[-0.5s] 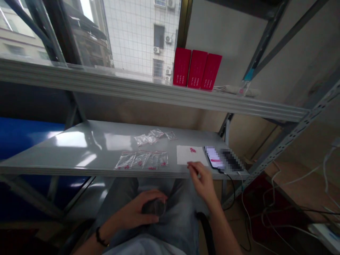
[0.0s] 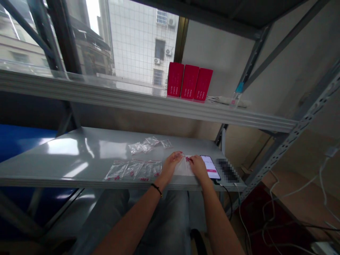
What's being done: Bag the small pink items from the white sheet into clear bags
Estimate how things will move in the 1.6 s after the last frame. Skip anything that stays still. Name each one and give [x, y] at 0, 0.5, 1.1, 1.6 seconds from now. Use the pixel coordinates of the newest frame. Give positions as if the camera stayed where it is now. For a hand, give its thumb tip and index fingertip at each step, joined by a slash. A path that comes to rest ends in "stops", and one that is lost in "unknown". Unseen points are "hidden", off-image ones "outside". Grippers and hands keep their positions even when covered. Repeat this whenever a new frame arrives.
small pink item: [189, 159] [186, 158] [179, 164] [178, 161]
left hand: [182, 155]/[183, 154] [188, 163]/[188, 160] stops
right hand: [190, 160]/[189, 161] [191, 158]/[189, 161] [196, 159]/[193, 161] [200, 223]/[195, 218]

